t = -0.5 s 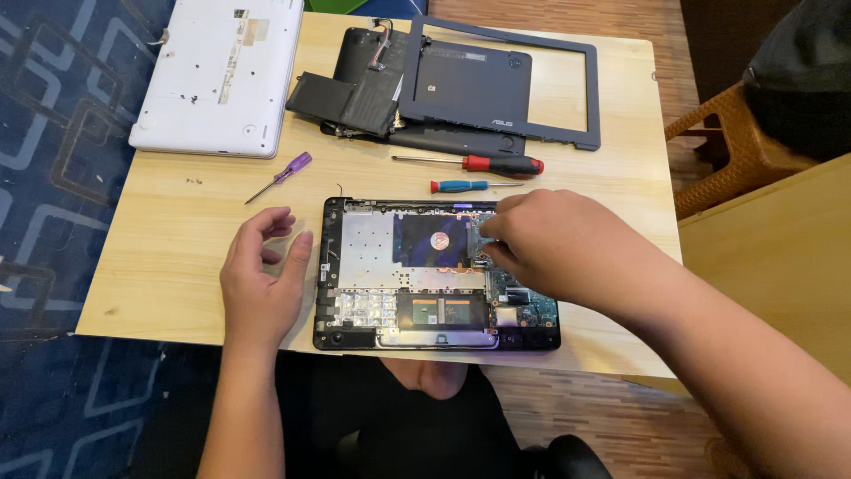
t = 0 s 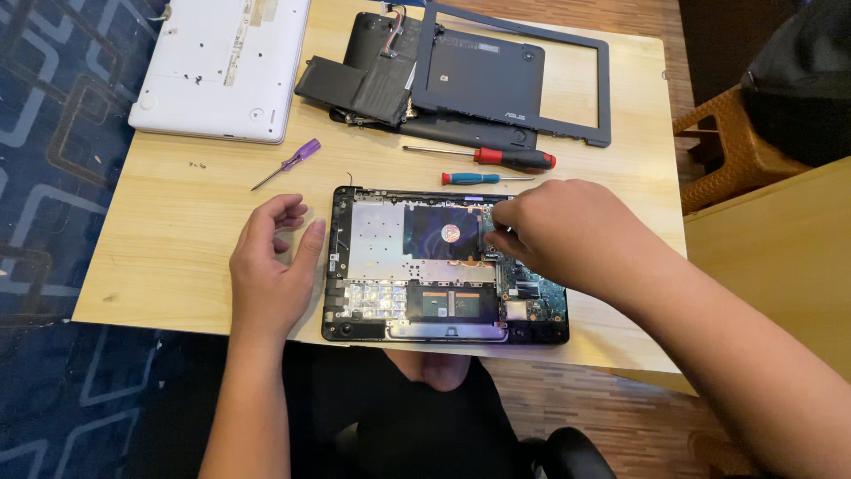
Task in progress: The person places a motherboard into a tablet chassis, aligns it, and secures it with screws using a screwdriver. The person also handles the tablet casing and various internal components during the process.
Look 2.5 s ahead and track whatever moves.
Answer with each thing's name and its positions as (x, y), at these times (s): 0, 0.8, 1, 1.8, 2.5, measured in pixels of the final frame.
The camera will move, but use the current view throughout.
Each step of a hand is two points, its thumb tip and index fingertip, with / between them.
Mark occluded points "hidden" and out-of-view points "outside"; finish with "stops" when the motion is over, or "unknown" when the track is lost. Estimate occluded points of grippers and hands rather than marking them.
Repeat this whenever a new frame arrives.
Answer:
right hand: (512, 236)/(517, 237) (506, 253)/(503, 251) (511, 235)/(514, 236) (510, 248)/(502, 248) (516, 251)/(502, 239)

